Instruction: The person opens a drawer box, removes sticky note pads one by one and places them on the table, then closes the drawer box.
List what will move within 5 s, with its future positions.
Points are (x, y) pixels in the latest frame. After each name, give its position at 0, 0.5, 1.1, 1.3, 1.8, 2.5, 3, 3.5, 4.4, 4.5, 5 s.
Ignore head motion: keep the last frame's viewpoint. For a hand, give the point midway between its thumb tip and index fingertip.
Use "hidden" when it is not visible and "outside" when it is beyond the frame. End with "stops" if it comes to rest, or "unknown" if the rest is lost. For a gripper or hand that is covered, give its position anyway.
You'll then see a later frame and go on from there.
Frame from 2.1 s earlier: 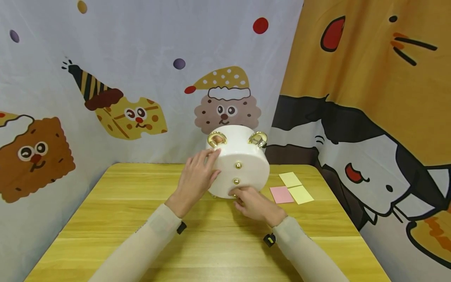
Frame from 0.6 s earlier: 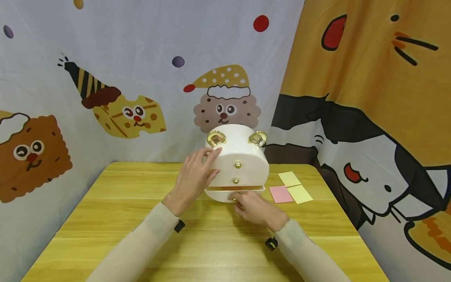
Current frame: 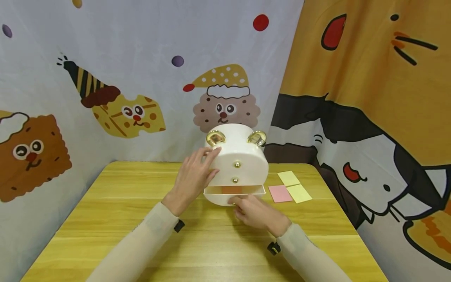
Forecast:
white drawer with gold knob: (233, 195) (234, 196) (234, 197) (234, 198) (235, 199) (235, 201) (236, 202) (236, 204) (237, 207) stops
right hand: (234, 208) (234, 211) (234, 212) (234, 213) (235, 215) (236, 220) (236, 223) (237, 226) (238, 233) (237, 233) (237, 237)

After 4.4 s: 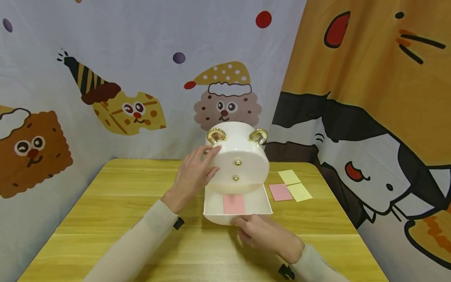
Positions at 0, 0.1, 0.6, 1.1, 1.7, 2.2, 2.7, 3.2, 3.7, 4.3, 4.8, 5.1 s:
right hand: (237, 230) (237, 231) (237, 235) (238, 238) (237, 241) (237, 241) (240, 236) (239, 223) (236, 212) (233, 212) (230, 213) (228, 214)

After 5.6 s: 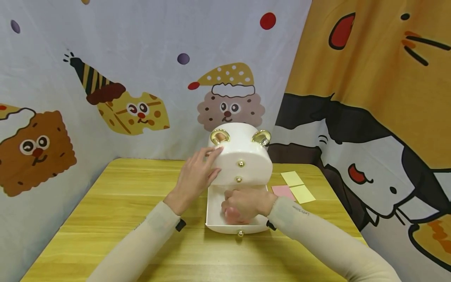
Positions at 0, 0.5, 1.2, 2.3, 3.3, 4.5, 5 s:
pink sticky note pad: (235, 214) (236, 214) (235, 214) (236, 212) (240, 209) (248, 206) (254, 206)
right hand: (231, 217) (232, 216) (231, 215) (237, 216) (239, 211) (246, 209) (252, 208)

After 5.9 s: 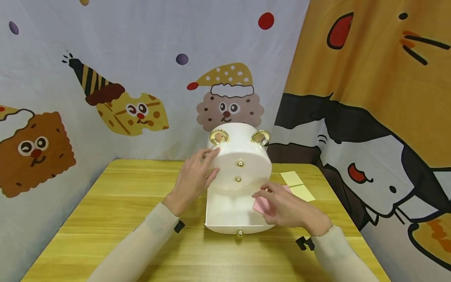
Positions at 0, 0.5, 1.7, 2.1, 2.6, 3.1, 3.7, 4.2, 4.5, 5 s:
pink sticky note pad: (263, 205) (271, 205) (287, 211) (289, 210) (289, 211) (289, 212) stops
right hand: (261, 208) (268, 207) (283, 214) (287, 211) (288, 212) (288, 215) (287, 214) (286, 210) (284, 205) (281, 202)

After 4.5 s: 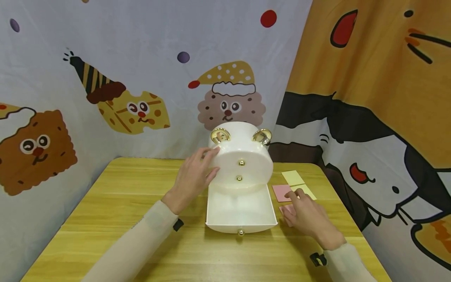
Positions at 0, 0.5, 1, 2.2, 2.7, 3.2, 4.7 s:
right hand: (285, 204) (283, 202) (279, 205) (260, 221) (255, 226) (246, 237) (239, 241)

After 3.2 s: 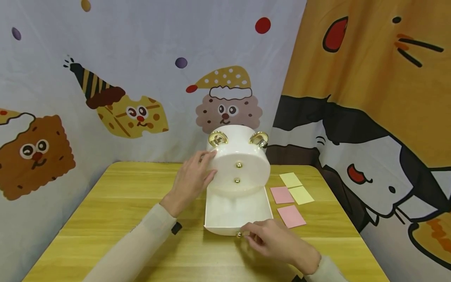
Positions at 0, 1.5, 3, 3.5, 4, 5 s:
white drawer with gold knob: (237, 212) (238, 212) (239, 208) (238, 205) (237, 202) (236, 196)
right hand: (244, 238) (237, 242) (238, 232) (237, 227) (236, 220) (235, 207)

